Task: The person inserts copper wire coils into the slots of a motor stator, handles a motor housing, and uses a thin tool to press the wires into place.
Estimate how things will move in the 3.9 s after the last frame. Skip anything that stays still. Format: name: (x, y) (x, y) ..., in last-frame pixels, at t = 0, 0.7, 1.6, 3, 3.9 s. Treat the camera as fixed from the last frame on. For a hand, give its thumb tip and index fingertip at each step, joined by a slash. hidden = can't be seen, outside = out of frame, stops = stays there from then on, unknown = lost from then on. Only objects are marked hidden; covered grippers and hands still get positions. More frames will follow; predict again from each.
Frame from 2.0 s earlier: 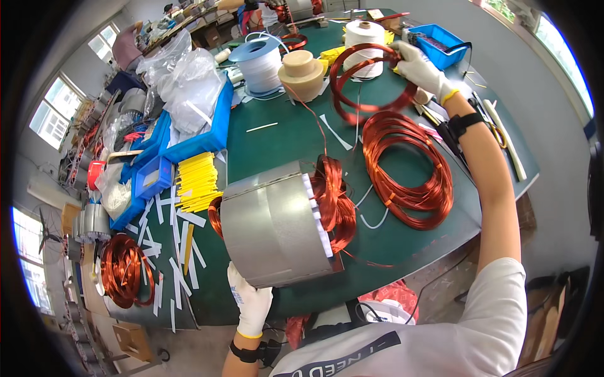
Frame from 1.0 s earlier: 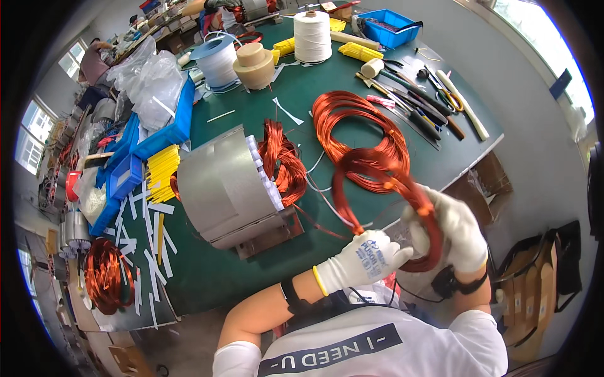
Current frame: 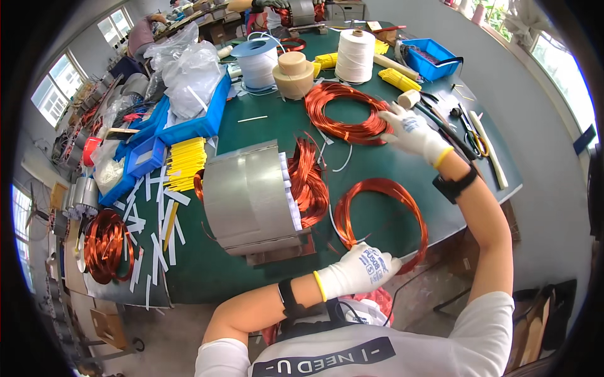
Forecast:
copper wire coil with sleeved lead: (380, 224) (419, 149) (356, 256) (362, 300) (352, 274)
thin copper wire coil: (380, 227) (400, 175) stops
left hand: (382, 274)/(386, 265) (353, 278)/(372, 262) (339, 293)/(332, 285) (329, 348)/(330, 331) (328, 307)/(318, 297)
right hand: (386, 141)/(381, 116) (439, 128)/(442, 134) (415, 288)/(416, 277) (363, 103)/(351, 114) (316, 124)/(314, 118)

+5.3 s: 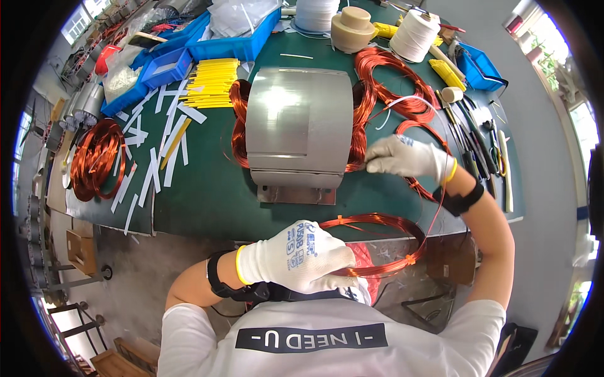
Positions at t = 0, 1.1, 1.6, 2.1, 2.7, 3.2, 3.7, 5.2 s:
copper wire coil with sleeved lead: (368, 245) (400, 225) (397, 235) (397, 233) (401, 237) (406, 231) stops
left hand: (349, 289)/(340, 270) (392, 260)/(382, 243) (234, 159)/(252, 152) (225, 151)/(241, 143) (236, 128)/(234, 123) (234, 129)/(233, 125) (245, 130)/(237, 121) (222, 163)/(227, 172)
right hand: (369, 171)/(366, 169) (446, 239)/(405, 216) (446, 213)/(425, 239) (442, 213)/(424, 240) (443, 230)/(415, 250) (439, 228)/(409, 251) (437, 221)/(408, 242) (437, 230)/(409, 252)

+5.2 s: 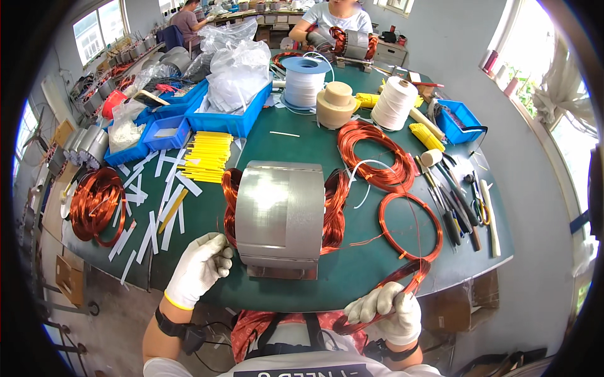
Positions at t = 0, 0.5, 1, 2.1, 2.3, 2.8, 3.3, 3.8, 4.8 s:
copper wire coil with sleeved lead: (383, 296) (387, 292) (380, 294) (371, 301) (373, 296) (378, 294) (371, 302) (371, 301) (381, 290)
left hand: (218, 236)/(222, 244) (217, 231)/(223, 239) (219, 239)/(223, 248) (238, 244)/(232, 235) (233, 245)/(223, 240) (239, 248)/(227, 245) (227, 206)/(226, 215) (244, 215)/(239, 234) (298, 346)/(309, 287)
right hand: (411, 294)/(385, 315) (409, 294)/(383, 313) (409, 294)/(384, 316) (412, 290)/(393, 309) (414, 291)/(385, 317) (407, 291)/(380, 317) (411, 292)/(393, 312) (411, 290)/(391, 309) (352, 319)/(349, 318)

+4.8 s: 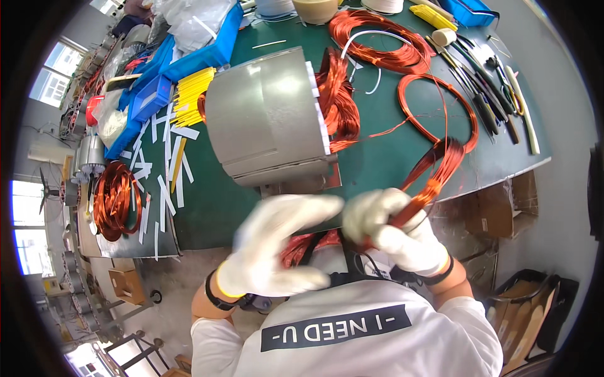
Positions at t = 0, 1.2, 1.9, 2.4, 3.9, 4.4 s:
copper wire coil with sleeved lead: (415, 193) (374, 180) (375, 181) (381, 178) (378, 194) (390, 218)
left hand: (328, 280)/(324, 203) (327, 194)/(325, 207) (286, 177)/(286, 231) (256, 170)/(263, 227) (281, 192)/(290, 245) (356, 293)/(334, 278)
right hand: (383, 237)/(381, 237) (403, 123)/(410, 119) (426, 112)/(410, 94) (443, 164)/(418, 170) (439, 153)/(409, 141) (433, 97)/(420, 129)

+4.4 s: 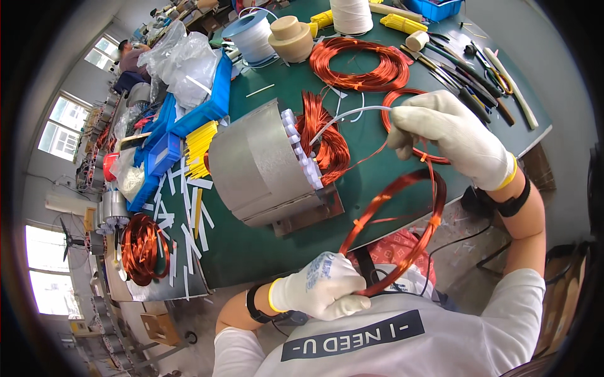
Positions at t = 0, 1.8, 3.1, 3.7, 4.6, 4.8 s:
copper wire coil with sleeved lead: (392, 233) (378, 200) (353, 234) (368, 196) (371, 212) (373, 210)
left hand: (368, 306)/(348, 295) (304, 225)/(329, 238) (324, 254)/(306, 266) (265, 207)/(283, 257) (327, 246)/(325, 267) (335, 242)/(331, 264)
right hand: (398, 114)/(397, 145) (385, 131)/(378, 140) (389, 240)/(405, 235) (403, 150)/(401, 136) (411, 184)/(403, 176) (413, 181)/(408, 176)

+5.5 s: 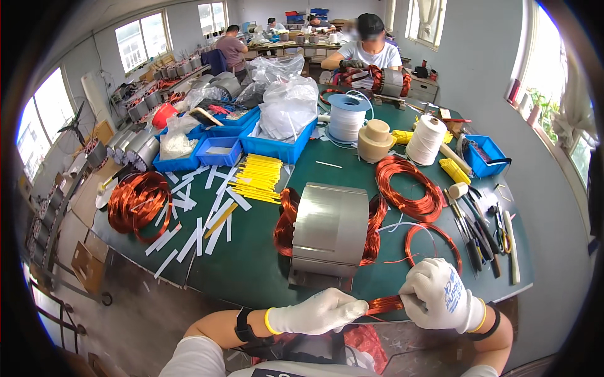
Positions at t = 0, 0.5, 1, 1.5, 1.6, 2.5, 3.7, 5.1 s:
copper wire coil with sleeved lead: (383, 305) (373, 308) (367, 301) (402, 282) (408, 265) (394, 258) (397, 242) (410, 271)
left hand: (364, 305)/(342, 323) (365, 314)/(350, 323) (367, 288)/(364, 310) (356, 261)/(344, 297) (341, 243)/(334, 285) (325, 230)/(316, 263) (342, 234)/(329, 258) (346, 255)/(343, 302)
right hand: (407, 298)/(411, 298) (382, 312)/(377, 298) (375, 304)/(377, 299) (483, 298)/(490, 284) (454, 330)/(461, 322) (401, 307)/(386, 295) (398, 284)/(417, 274) (384, 307)/(386, 309)

